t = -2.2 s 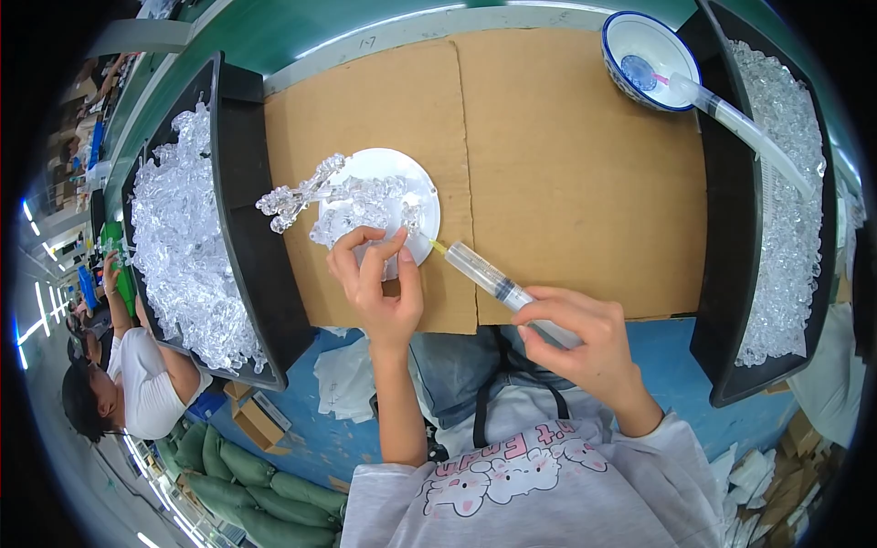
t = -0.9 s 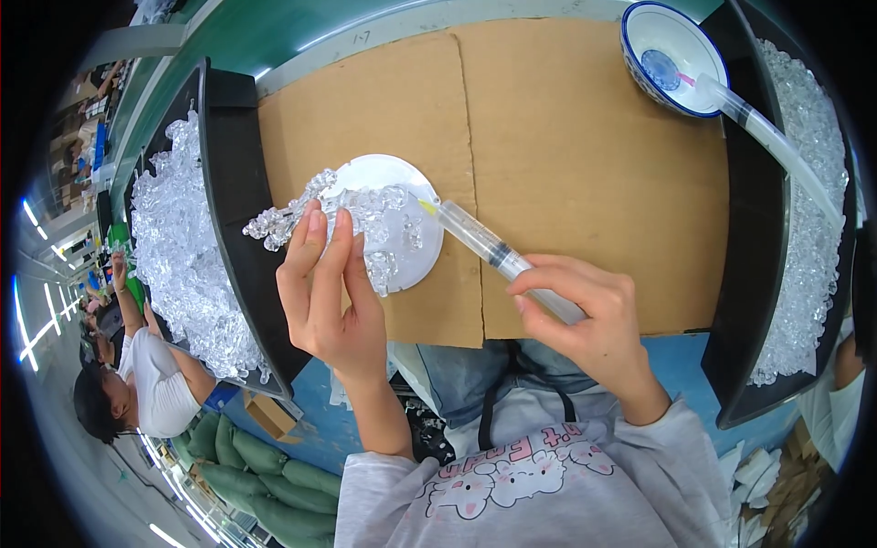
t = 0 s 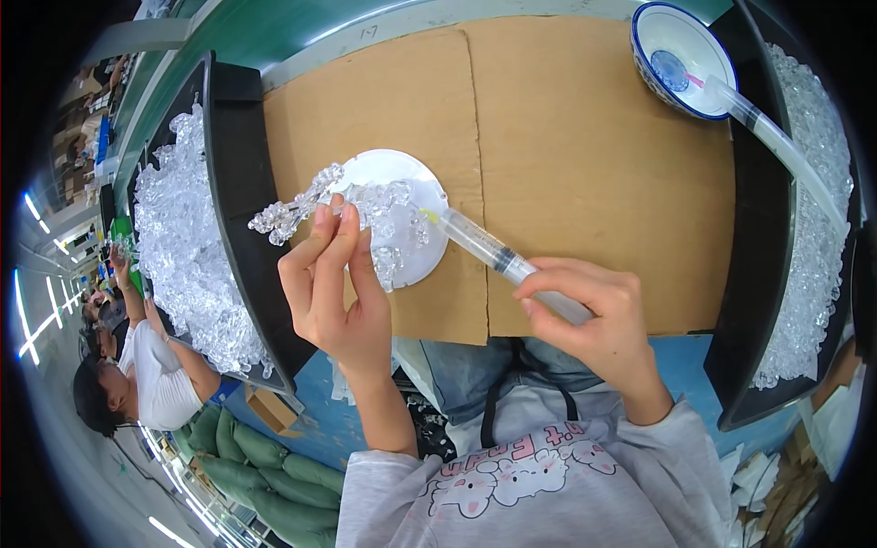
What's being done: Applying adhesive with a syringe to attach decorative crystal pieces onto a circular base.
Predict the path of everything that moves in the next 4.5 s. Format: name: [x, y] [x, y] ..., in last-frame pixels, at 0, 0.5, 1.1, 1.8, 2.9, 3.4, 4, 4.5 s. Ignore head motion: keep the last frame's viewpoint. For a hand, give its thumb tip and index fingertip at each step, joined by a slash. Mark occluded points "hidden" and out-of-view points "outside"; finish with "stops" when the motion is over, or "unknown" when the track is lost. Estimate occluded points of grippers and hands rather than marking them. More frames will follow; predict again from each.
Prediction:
syringe with yellow needle: [507, 262] [504, 256] [496, 253] [494, 253] [510, 233] [521, 228] [533, 213] [512, 191]
crystal cross ornament on white round base: [375, 219] [367, 221] [343, 233] [301, 268] [304, 255] [332, 231] [377, 225] [354, 208]
left hand: [354, 232]/[351, 208] [359, 227]/[357, 206] [367, 225]/[364, 202] [371, 215]/[371, 194] [380, 222]/[375, 201] [376, 228]/[366, 203] [434, 300]/[345, 271] [352, 276]/[343, 243]
right hand: [537, 304]/[530, 289] [540, 299]/[535, 284] [549, 291]/[541, 276] [548, 281]/[544, 270] [562, 266]/[565, 253] [575, 268]/[573, 254] [592, 264]/[585, 249] [583, 255]/[572, 239]

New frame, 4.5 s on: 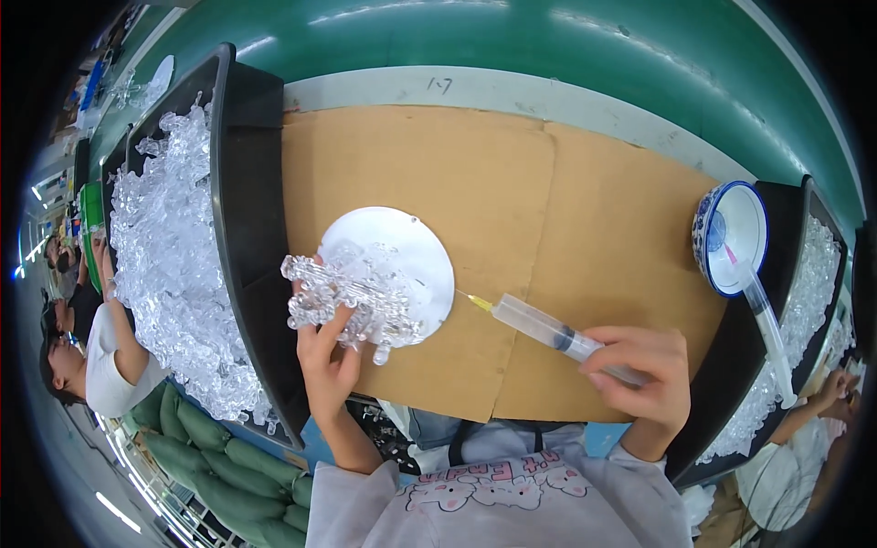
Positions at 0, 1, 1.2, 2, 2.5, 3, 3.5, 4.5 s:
syringe with yellow needle: [566, 340] [539, 325] [558, 330] [614, 378] [647, 298] [640, 341] stops
crystal cross ornament on white round base: [381, 279] [386, 279] [384, 276] [525, 26] [738, 227] stops
crystal cross ornament on white round base: [153, 82] [153, 82] [153, 82] [153, 82] [255, 8] outside [391, 362] [351, 380]
left hand: [360, 333]/[355, 301] [384, 354]/[322, 321] [406, 350]/[305, 309] [505, 77]/[407, 7] [235, 1]/[178, 7] unknown
right hand: [595, 376]/[592, 367] [574, 362]/[570, 355] [591, 368]/[587, 358] [624, 407]/[624, 399] [634, 334]/[641, 318] [658, 380]/[681, 359] [234, 239]/[209, 212] [480, 454]/[469, 420]

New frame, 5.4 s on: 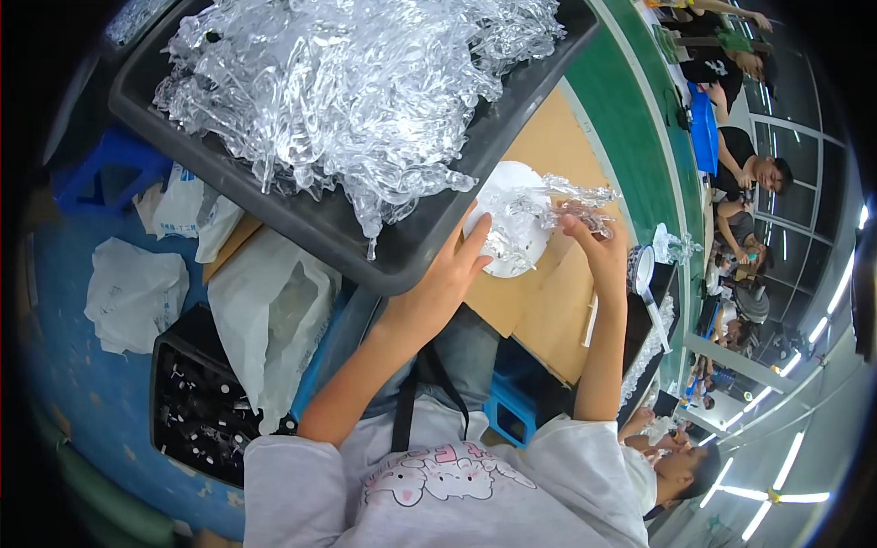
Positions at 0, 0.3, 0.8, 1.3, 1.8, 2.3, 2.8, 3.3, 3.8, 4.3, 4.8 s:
tall clear crystal figurine: [575, 215] [571, 216] [569, 214] [568, 216] [567, 216] [558, 221] stops
small clear crystal piece: hidden hidden hidden hidden hidden hidden hidden hidden hidden [625, 348] [604, 352]
right hand: [566, 218]/[564, 206] [558, 219]/[560, 207] [557, 218]/[559, 207] [569, 213]/[564, 206] [553, 220]/[557, 209] [542, 221]/[550, 210] [567, 245]/[589, 224] [630, 320]/[638, 312] [602, 331]/[605, 323] [616, 351]/[624, 341] [600, 368]/[610, 346]

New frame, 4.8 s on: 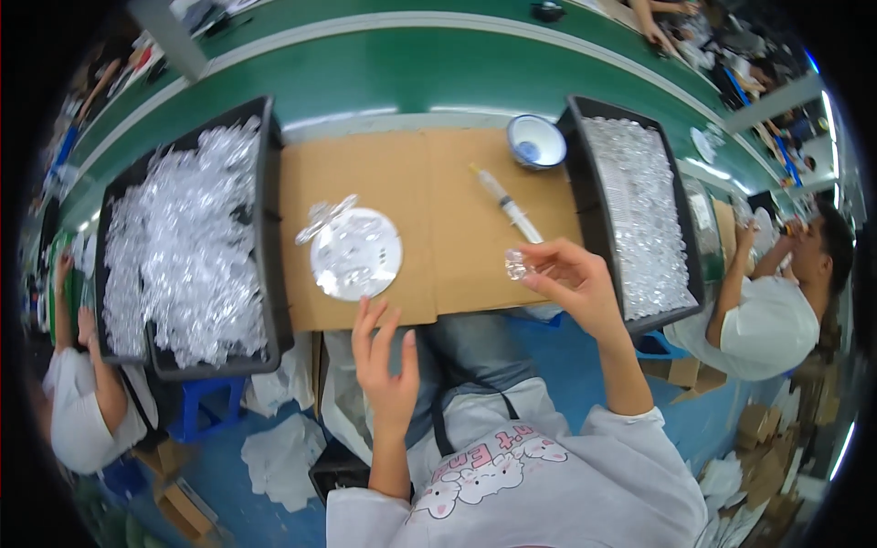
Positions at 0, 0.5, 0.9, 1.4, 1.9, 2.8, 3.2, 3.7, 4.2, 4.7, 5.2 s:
syringe with pink needle: hidden hidden hidden hidden [582, 211] [568, 109] [517, 109] [475, 105] [562, 135] [563, 180] [579, 147]
small clear crystal piece: [518, 264] [391, 252] [390, 260] hidden hidden hidden hidden hidden hidden hidden hidden
left hand: [402, 333]/[395, 309] [353, 307]/[341, 285] [391, 282]/[383, 263] [381, 275]/[377, 273] [359, 278]/[353, 264] [370, 277]/[366, 263] [368, 277]/[363, 263] [374, 283]/[371, 269] [380, 279]/[376, 264] [385, 278]/[368, 253] [384, 280]/[370, 256]
right hand: [528, 280]/[521, 253] [412, 250]/[392, 251] [412, 256]/[393, 256] [632, 184]/[628, 179] [579, 193]/[586, 193] [556, 111]/[570, 109] [540, 95]/[569, 84] [499, 85]/[481, 81] [555, 150]/[576, 155] [564, 193]/[579, 185] [588, 158]/[576, 151]

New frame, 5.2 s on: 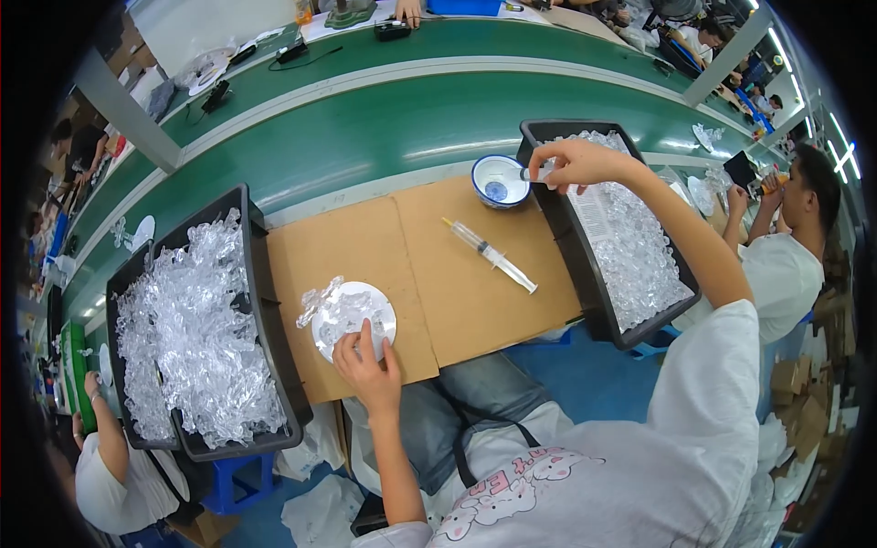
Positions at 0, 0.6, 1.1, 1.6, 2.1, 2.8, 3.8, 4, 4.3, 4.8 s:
syringe with pink needle: [540, 174] [537, 179] [539, 180] [539, 181] [538, 178] [515, 183] [508, 181] stops
crystal cross ornament on white round base: [138, 234] [138, 234] [138, 234] [138, 234] [138, 234] [138, 234] [138, 234] [227, 172] [257, 192] [335, 217]
left hand: [383, 342]/[365, 323] [384, 342]/[367, 324] [384, 343]/[367, 323] [384, 343]/[366, 324] [385, 343]/[367, 324] [383, 342]/[366, 324] [396, 346]/[380, 328] [405, 348]/[391, 330] [399, 345]/[385, 329] [389, 337]/[378, 322]
right hand: [549, 184]/[537, 180] [534, 154]/[548, 180] [541, 151]/[551, 177] [543, 145]/[556, 179] [542, 147]/[558, 183] [520, 197]/[527, 180] [261, 134]/[242, 123] [256, 140]/[252, 141] [297, 138]/[290, 138] [342, 176]/[315, 147]

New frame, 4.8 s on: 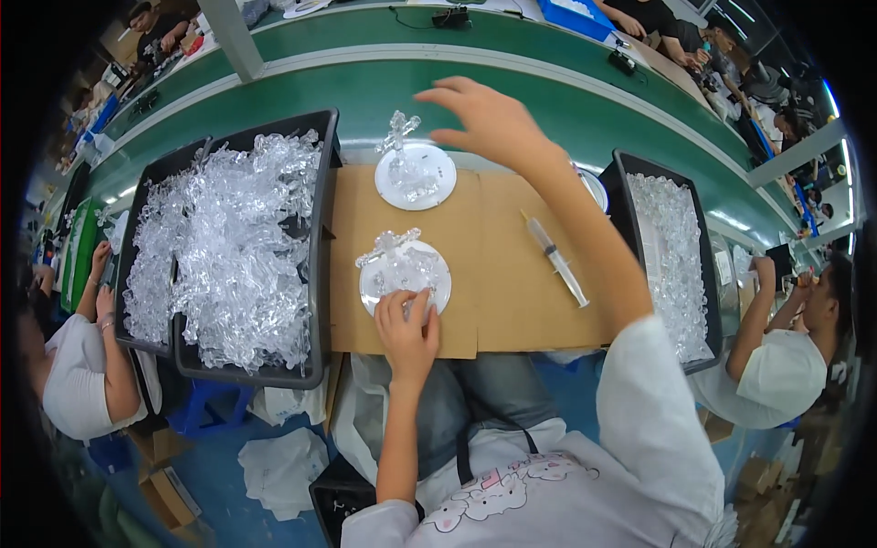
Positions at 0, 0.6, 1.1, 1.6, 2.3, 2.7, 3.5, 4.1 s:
syringe with yellow needle: [555, 256] [545, 258] [493, 326] [488, 322] [487, 332] [492, 311] [479, 308] [479, 308]
crystal cross ornament on white round base: [403, 278] [394, 286] [390, 291] [390, 290] [391, 290] [393, 289] [410, 276] [408, 277]
left hand: [428, 312]/[423, 293] [413, 318]/[412, 303] [406, 320]/[408, 307] [408, 323]/[409, 310] [405, 321]/[408, 310] [408, 330]/[407, 308] [393, 285]/[400, 272] [393, 288]/[397, 276]
right hand: [439, 140]/[421, 104] [557, 287]/[551, 269] [520, 350]/[513, 339] [515, 345]/[506, 335] [514, 356]/[507, 344] [518, 338]/[512, 326] [507, 334]/[498, 324] [507, 334]/[498, 325]

